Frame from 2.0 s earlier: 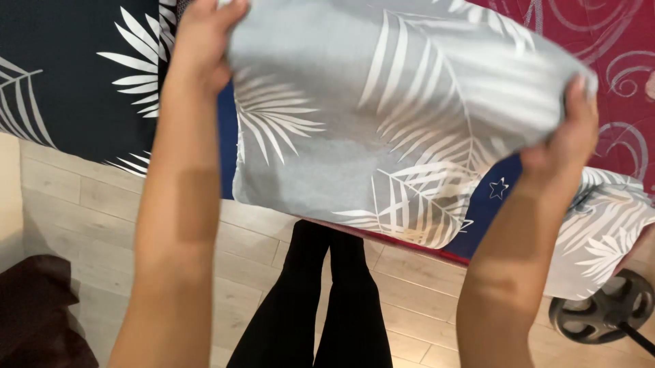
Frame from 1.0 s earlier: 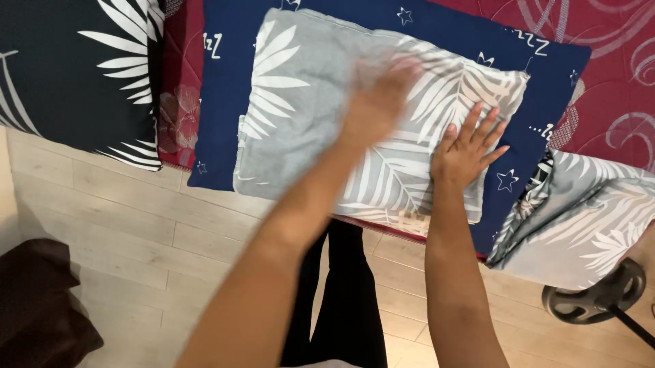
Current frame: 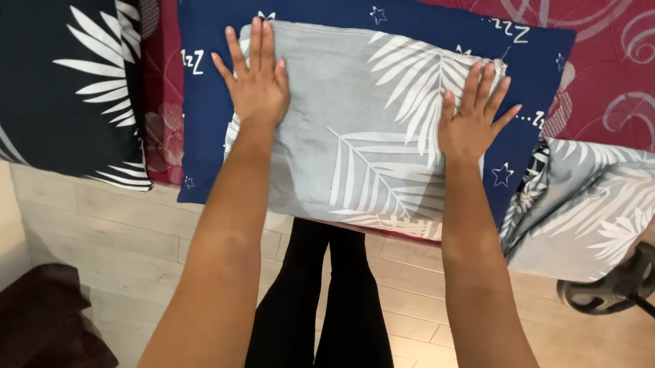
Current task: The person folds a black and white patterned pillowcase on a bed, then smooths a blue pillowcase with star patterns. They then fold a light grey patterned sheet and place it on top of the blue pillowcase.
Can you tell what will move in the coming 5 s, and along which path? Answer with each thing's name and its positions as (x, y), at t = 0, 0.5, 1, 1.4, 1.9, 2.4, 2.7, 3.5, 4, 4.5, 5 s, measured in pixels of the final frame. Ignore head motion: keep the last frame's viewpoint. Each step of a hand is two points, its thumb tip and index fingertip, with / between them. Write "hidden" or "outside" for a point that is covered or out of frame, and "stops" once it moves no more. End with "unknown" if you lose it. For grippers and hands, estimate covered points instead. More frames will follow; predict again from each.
light grey leaf-patterned cloth: (363, 128) (356, 123) (353, 120) (346, 120) (349, 121) (352, 126) (355, 123) (366, 126) (364, 126) (364, 121) (361, 126)
left hand: (281, 60)/(263, 23) (434, 103)/(438, 66) (264, 51)/(239, 20) (394, 124)/(394, 86) (300, 84)/(271, 58) (316, 49)/(310, 22) (266, 35)/(240, 6) (304, 66)/(286, 26) (303, 63)/(289, 26) (304, 63)/(288, 25) (309, 65)/(291, 32)
right hand: (445, 90)/(477, 62) (453, 89)/(485, 65) (445, 88)/(479, 64) (448, 86)/(484, 62) (451, 87)/(486, 63) (451, 88)/(488, 65) (451, 89)/(487, 65) (313, 96)/(323, 57) (420, 70)/(444, 37) (334, 130)/(356, 93) (456, 156)/(480, 136)

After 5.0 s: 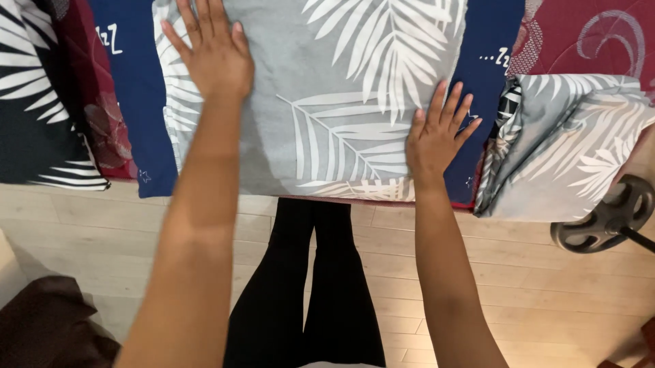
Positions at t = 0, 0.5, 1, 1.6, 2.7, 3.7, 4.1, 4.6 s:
light grey leaf-patterned cloth: (312, 90) (311, 91) (317, 98) (319, 92) outside (300, 33) (311, 66) (309, 77)
left hand: (240, 26)/outside (366, 128)/(367, 92) (281, 127)/(258, 99) (213, 116)/(181, 90) unknown
right hand: (421, 110)/(444, 84) (421, 108)/(448, 82) (418, 108)/(445, 83) (419, 111)/(455, 88) outside (460, 142)/(464, 106) (446, 135)/(461, 107) (445, 64)/(458, 78)

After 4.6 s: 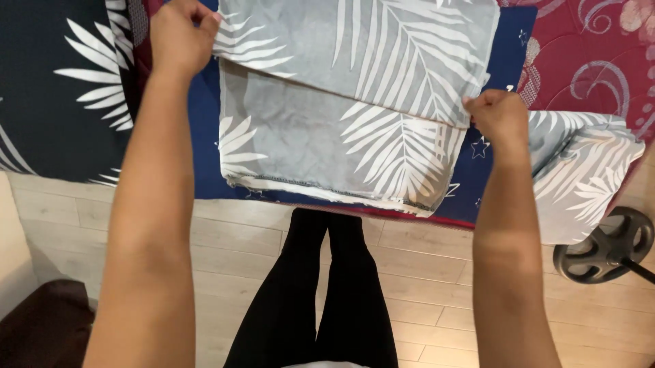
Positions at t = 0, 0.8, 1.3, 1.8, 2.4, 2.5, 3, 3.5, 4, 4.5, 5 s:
light grey leaf-patterned cloth: (353, 100) (347, 99) (347, 99) (352, 121) (349, 119) (351, 121) (354, 112) (355, 111) (363, 120) (349, 108) (351, 108)
left hand: (214, 14)/(207, 18) (221, 95)/(220, 99) (259, 144)/(241, 127) (367, 147)/(363, 114) (257, 123)/(233, 100) (260, 124)/(235, 100) (362, 152)/(353, 128) (283, 68)/(269, 36) (274, 73)/(256, 40) (379, 82)/(364, 47) (278, 38)/(265, 14)
right hand: (468, 97)/(479, 109) (439, 157)/(443, 156) (438, 171)/(455, 159) (416, 151)/(442, 133) (273, 147)/(274, 118) (296, 149)/(298, 122) (429, 159)/(452, 141) (425, 159)/(445, 139) (320, 94)/(325, 60) (446, 83)/(473, 57) (442, 83)/(466, 58)

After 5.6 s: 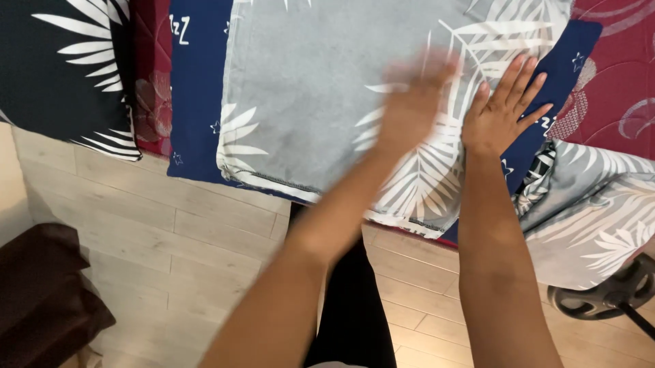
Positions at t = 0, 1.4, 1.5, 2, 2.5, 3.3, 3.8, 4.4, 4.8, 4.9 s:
light grey leaf-patterned cloth: (368, 102) (382, 102) (383, 107) (383, 119) (388, 117) (382, 116) (386, 116) (368, 153) (364, 160) (366, 158)
left hand: (436, 97)/(441, 58) (266, 138)/(245, 111) (356, 141)/(345, 105) (334, 96)/(322, 59) (286, 90)/(264, 57) (452, 86)/(464, 48) outside (252, 109)/(236, 76) (456, 163)/(461, 124) (458, 164)/(471, 127)
right hand: (484, 83)/(521, 60) (473, 194)/(493, 181) (466, 168)/(487, 145) (457, 142)/(486, 122) (315, 115)/(324, 77) (471, 109)/(506, 86) (522, 66)/(538, 72) (486, 168)/(489, 158) (447, 138)/(466, 119) (438, 137)/(468, 116)

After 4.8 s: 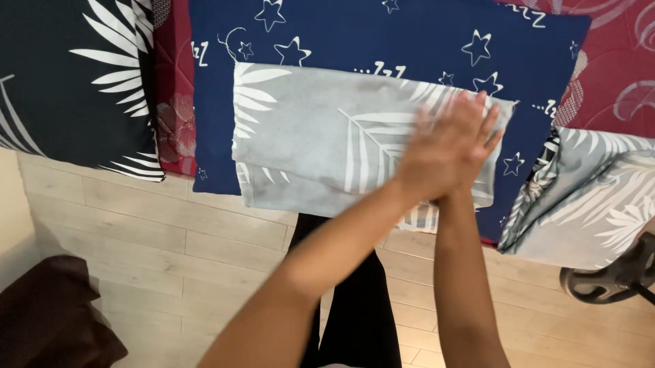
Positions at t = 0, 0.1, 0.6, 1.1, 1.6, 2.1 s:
left hand: (460, 142)/(462, 102) (460, 144)/(471, 105) (263, 94)/(238, 62) (260, 89)/(236, 58) (464, 149)/(466, 113) (284, 96)/(264, 59)
right hand: (447, 121)/(464, 100) (437, 122)/(465, 98) (377, 115)/(405, 86) (411, 116)/(436, 95) (471, 115)/(508, 98) (475, 123)/(508, 99)

